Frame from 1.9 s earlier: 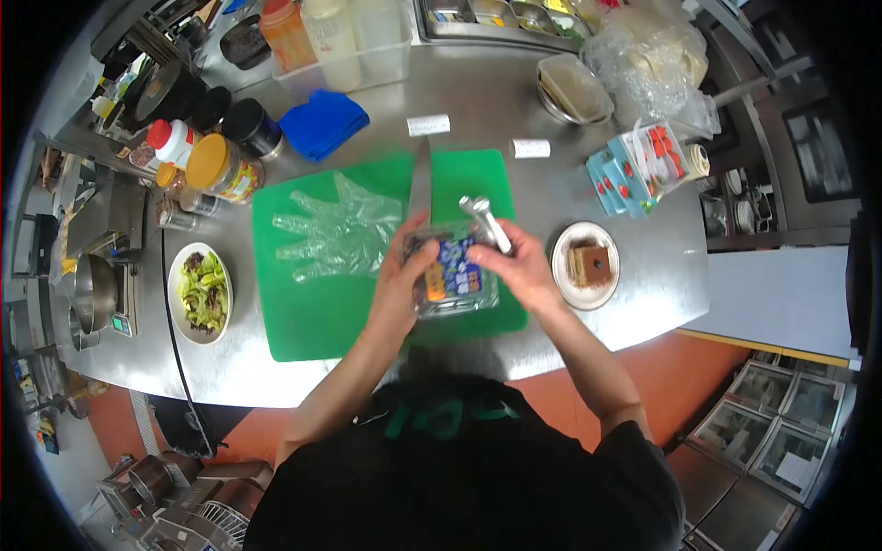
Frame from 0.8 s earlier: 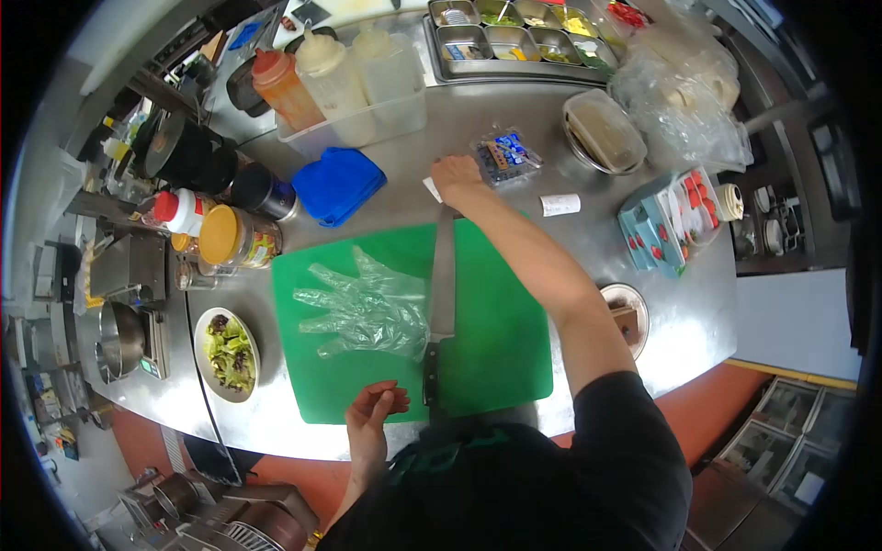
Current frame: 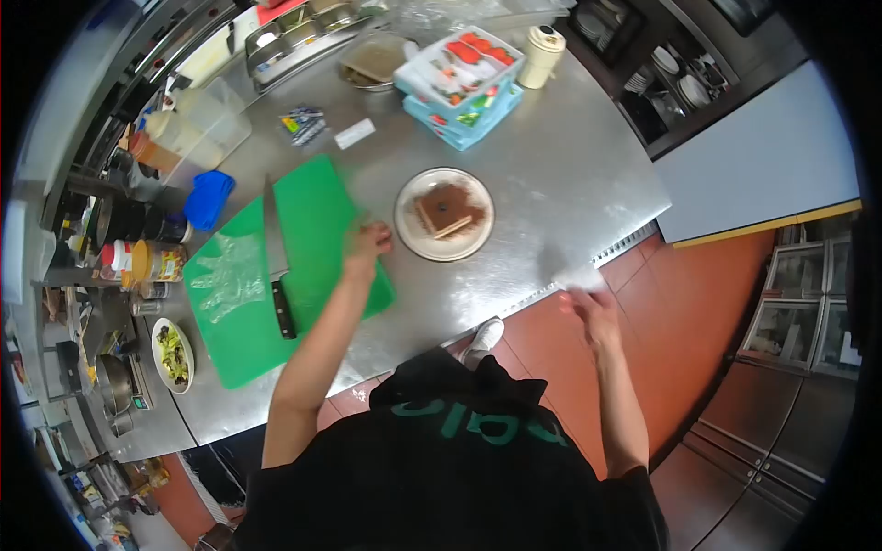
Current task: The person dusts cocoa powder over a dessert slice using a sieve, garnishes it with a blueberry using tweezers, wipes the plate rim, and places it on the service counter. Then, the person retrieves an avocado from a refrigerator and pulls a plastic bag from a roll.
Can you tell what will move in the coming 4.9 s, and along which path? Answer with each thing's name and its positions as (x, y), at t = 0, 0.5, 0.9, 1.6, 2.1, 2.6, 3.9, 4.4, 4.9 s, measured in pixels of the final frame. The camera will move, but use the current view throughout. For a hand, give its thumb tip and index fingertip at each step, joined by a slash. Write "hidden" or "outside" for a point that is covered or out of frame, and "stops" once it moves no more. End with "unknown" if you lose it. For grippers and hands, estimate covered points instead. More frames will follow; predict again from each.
white paper order ticket: (583, 280) (514, 179) (619, 141) (709, 103) (683, 60) outside outside outside outside
white plate with cocoa-dusted dessert slice: (444, 215) (460, 212) (591, 168) (695, 112) (684, 74) outside outside outside outside
left hand: (375, 226)/(370, 215) (421, 230)/(409, 213) (575, 185)/(558, 168) (688, 113)/(674, 103) (684, 77)/(670, 68) outside outside outside outside
right hand: (575, 286)/(574, 283) (512, 183)/(504, 197) (622, 146)/(612, 158) (711, 104)/(705, 112) (687, 65)/(683, 67) (634, 2)/outside outside outside outside

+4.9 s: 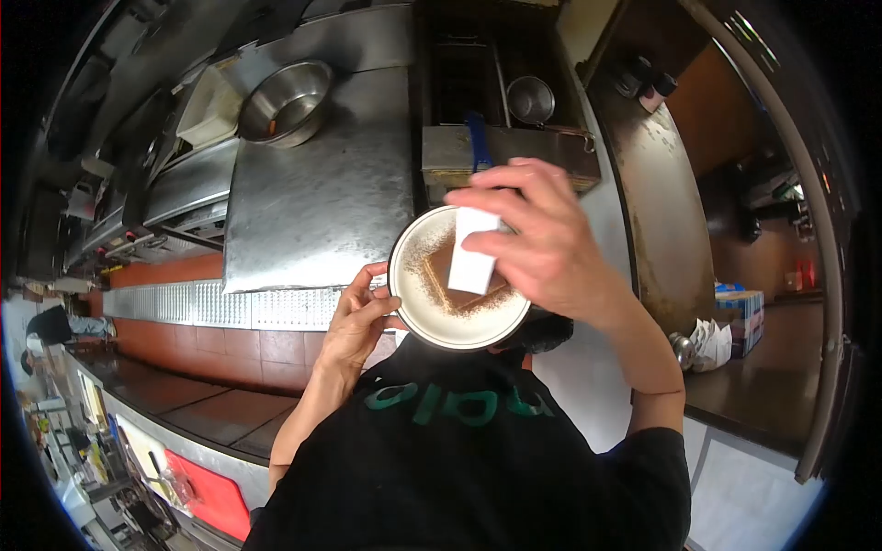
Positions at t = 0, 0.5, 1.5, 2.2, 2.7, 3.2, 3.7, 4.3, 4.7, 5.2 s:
white paper order ticket: (474, 249) (385, 111) (165, 253) (221, 408) hidden hidden hidden hidden hidden hidden
white plate with cocoa-dusted dessert slice: (459, 278) (368, 291) (249, 443) (242, 467) (260, 479) (250, 477) (177, 454) (158, 439) stops
white paper towel: hidden hidden hidden hidden (99, 456) (98, 442) (92, 373) (112, 464) (128, 465) (107, 450)
left hand: (397, 299)/(394, 264) (324, 330)/(320, 298) (282, 502)/(270, 490) (279, 509)/(279, 513) (291, 504)/(301, 517) (280, 502)/(298, 519) (203, 478)/(217, 490) (184, 458)/(196, 472) stops
right hand: (492, 248)/(475, 241) (375, 122)/(347, 86) (175, 247)/(179, 235) (184, 416)/(178, 412) (78, 433)/(84, 426) (92, 437)/(96, 438) (88, 393)/(86, 392) (109, 453)/(111, 472) (121, 450)/(121, 467) (110, 457)/(112, 468)

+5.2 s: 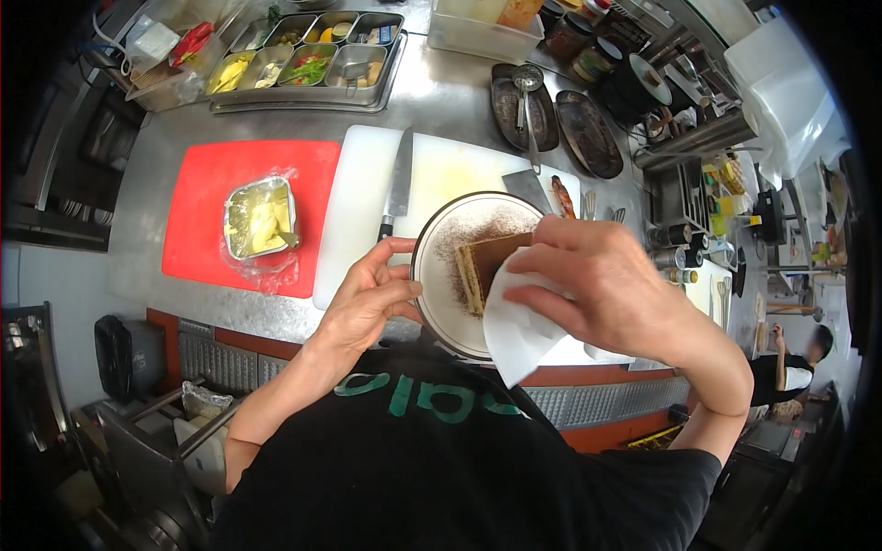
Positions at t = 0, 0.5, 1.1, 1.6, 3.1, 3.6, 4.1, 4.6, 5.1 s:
white paper towel: (518, 320) (505, 466) (551, 253) (501, 258) (508, 267) (492, 243) (479, 256) (503, 271) (503, 274)
right hand: (517, 303)/(522, 273) (527, 471)/(514, 463) (556, 281)/(543, 247) (514, 277)/(492, 244) (528, 282)/(513, 255) (511, 257)/(502, 234) (499, 264)/(492, 252) (520, 277)/(516, 267) (519, 283)/(512, 271)

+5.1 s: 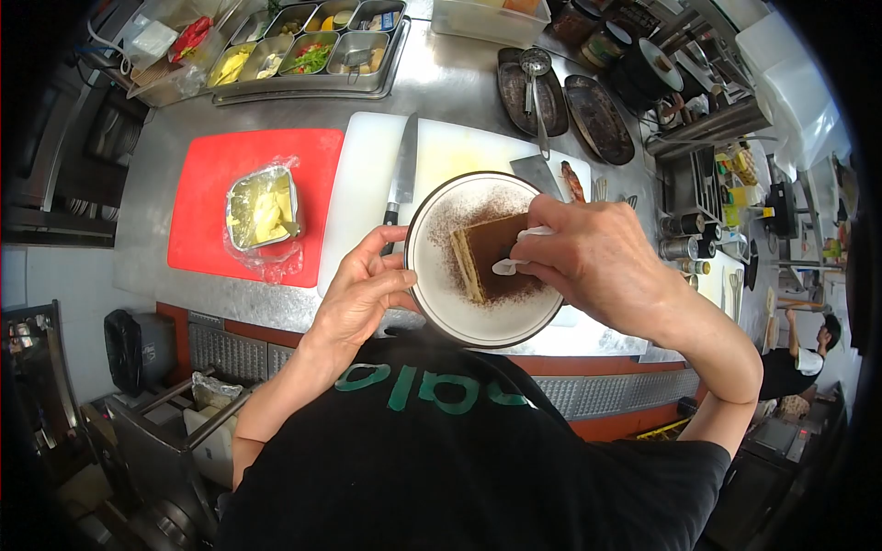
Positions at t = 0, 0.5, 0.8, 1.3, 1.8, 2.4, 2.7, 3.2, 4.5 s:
white plate with cocoa-dusted dessert slice: (488, 259) (482, 261) (450, 274) (263, 311) (124, 342) (88, 357) (82, 364) (83, 374) (76, 358)
white paper towel: (513, 260) (534, 235) (585, 145) (553, 177) (382, 47) (128, 151) (94, 206) (94, 228) (97, 291)
left hand: (414, 272)/(416, 235) (404, 276)/(407, 236) (377, 303)/(374, 261) (232, 354)/(225, 318) (137, 383)/(131, 367) (102, 386)/(101, 385) (98, 388)/(98, 389) (98, 390)/(99, 393) (109, 363)/(113, 358)
right hand: (529, 271)/(522, 258) (567, 235)/(561, 220) (591, 126)/(588, 112) (563, 165)/(563, 153) (371, 13)/(364, 6) (114, 138)/(112, 139) (85, 196)/(85, 197) (86, 219)/(86, 222) (95, 280)/(93, 271)

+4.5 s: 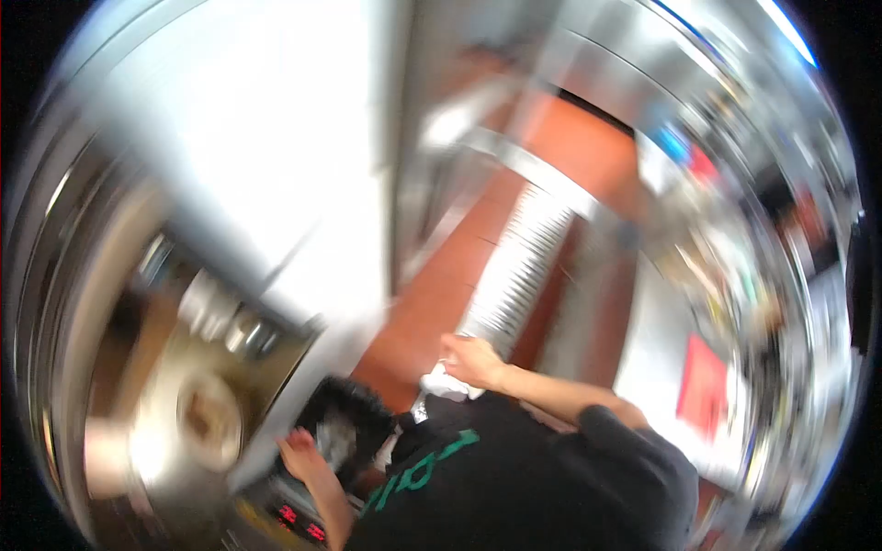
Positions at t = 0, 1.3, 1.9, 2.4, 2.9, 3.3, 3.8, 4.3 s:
white paper order ticket: hidden (611, 436) (621, 405) (202, 464) (187, 428) (187, 430) (187, 430) hidden
white paper towel: (444, 384) (601, 449) (637, 417) (459, 420) (417, 406) hidden hidden hidden
left hand: (277, 439)/(288, 435) (587, 420)/(582, 418) (611, 413)/(604, 408) (199, 468)/(197, 466) (190, 427)/(188, 428) (183, 454)/(169, 455) (336, 425)/(335, 411) (377, 382)/(378, 380)
right hand: (447, 366)/(446, 350) (725, 427)/(731, 421) (630, 391)/(628, 382) (421, 405)/(416, 402) (370, 386)/(364, 375) (273, 336)/(258, 296) (327, 431)/(311, 423) (534, 330)/(535, 329)

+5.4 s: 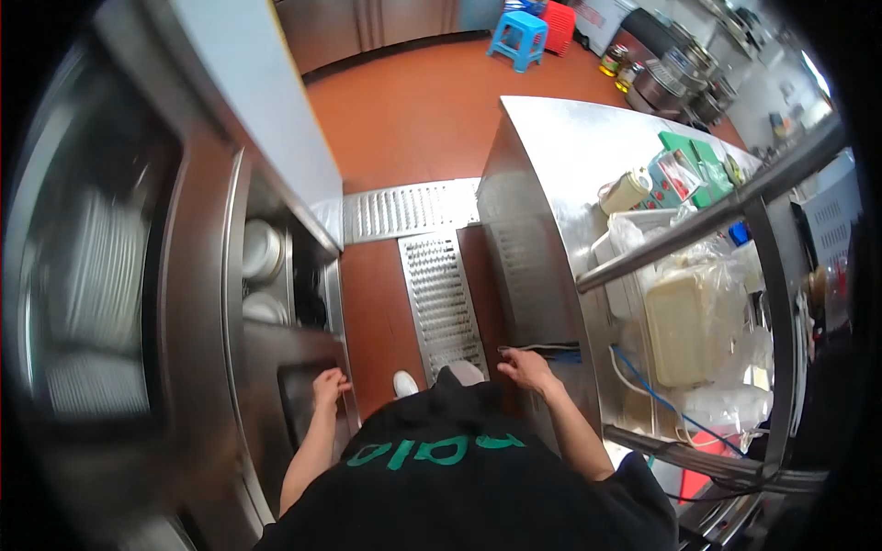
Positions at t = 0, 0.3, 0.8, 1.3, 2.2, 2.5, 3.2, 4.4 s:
left hand: (338, 373)/(341, 370) (351, 227)/(353, 227) (341, 165)/(340, 174) (452, 103)/(450, 108) (545, 477)/(541, 473) outside outside/(629, 547) (366, 196)/(354, 203)
right hand: (500, 367)/(505, 354) (492, 242)/(498, 236) (460, 63)/(468, 63) (395, 294)/(388, 297) (460, 527)/(456, 528) outside outside (458, 174)/(461, 174)

